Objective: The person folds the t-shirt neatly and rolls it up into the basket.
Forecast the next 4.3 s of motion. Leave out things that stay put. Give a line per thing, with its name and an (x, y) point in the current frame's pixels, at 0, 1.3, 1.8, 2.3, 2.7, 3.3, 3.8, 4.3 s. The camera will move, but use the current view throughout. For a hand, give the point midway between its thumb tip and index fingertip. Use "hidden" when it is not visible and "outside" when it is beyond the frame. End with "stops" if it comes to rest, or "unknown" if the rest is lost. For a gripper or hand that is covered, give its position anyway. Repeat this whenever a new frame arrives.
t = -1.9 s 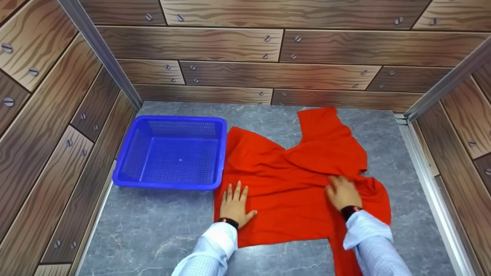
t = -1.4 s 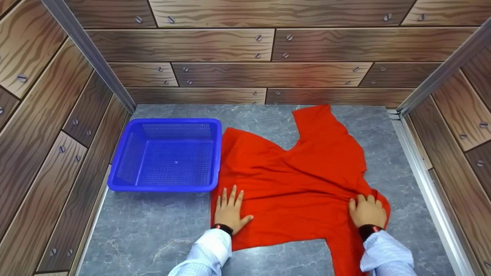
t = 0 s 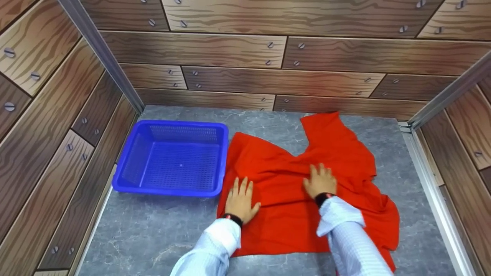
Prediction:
red t-shirt: (305, 195) (304, 193) (301, 192) (300, 192) (302, 193) (302, 185) stops
left hand: (263, 195) (263, 192) (262, 199) (261, 217) (261, 222) (262, 207) (228, 216) (228, 227)
right hand: (314, 175) (332, 190) (323, 195) (368, 204) (351, 217) (346, 204) (389, 236) (371, 241)

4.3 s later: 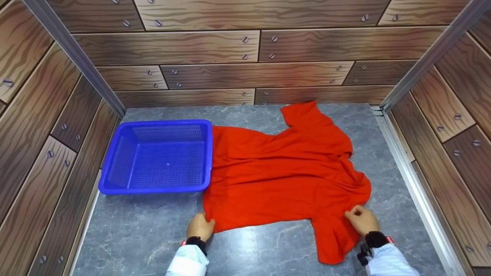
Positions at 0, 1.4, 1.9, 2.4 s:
left hand: (219, 219) (216, 219) (210, 222) (218, 202)
right hand: (354, 217) (375, 233) (390, 234) (391, 198)

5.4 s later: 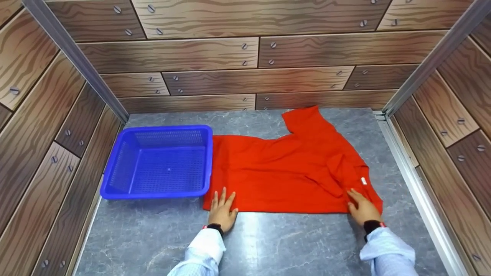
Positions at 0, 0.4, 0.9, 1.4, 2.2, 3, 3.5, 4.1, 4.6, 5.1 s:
red t-shirt: (293, 172) (294, 176) (294, 176) (294, 176) (294, 176) (296, 184) (296, 197) (296, 203) stops

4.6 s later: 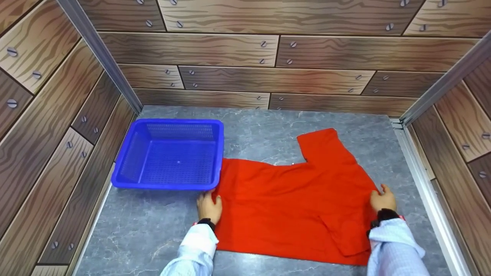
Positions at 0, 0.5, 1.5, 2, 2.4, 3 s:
left hand: (226, 195) (233, 194) (250, 202) (249, 193) (252, 197) (241, 188)
right hand: (382, 190) (375, 187) (348, 182) (348, 177) (353, 183) (358, 184)

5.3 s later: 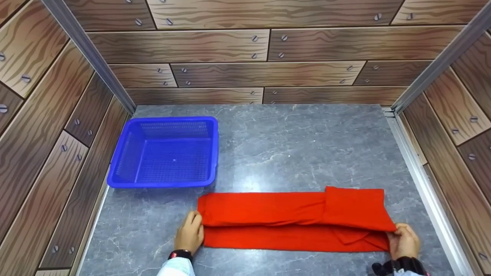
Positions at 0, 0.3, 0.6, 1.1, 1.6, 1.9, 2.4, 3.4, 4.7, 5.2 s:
red t-shirt: (295, 219) (296, 221) (297, 221) (296, 222) (298, 222) (298, 222) (298, 223) (294, 205) (284, 188) (283, 184)
left hand: (210, 223) (214, 223) (246, 219) (251, 222) (251, 223) (251, 222) (249, 223) (244, 209) (246, 205) (251, 213)

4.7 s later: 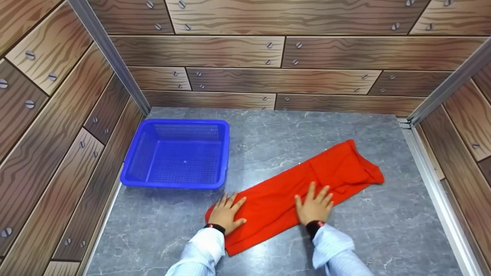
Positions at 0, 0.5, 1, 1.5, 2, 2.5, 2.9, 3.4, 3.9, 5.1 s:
red t-shirt: (292, 195) (292, 191) (296, 189) (294, 190) (290, 191) (290, 191) (289, 185) stops
left hand: (253, 210) (258, 218) (272, 233) (282, 246) (294, 247) (297, 251) (300, 242) (273, 222) (276, 244) (272, 248)
right hand: (308, 192) (312, 184) (305, 179) (296, 184) (289, 184) (288, 198) (288, 191) (321, 195) (311, 238) (307, 253)

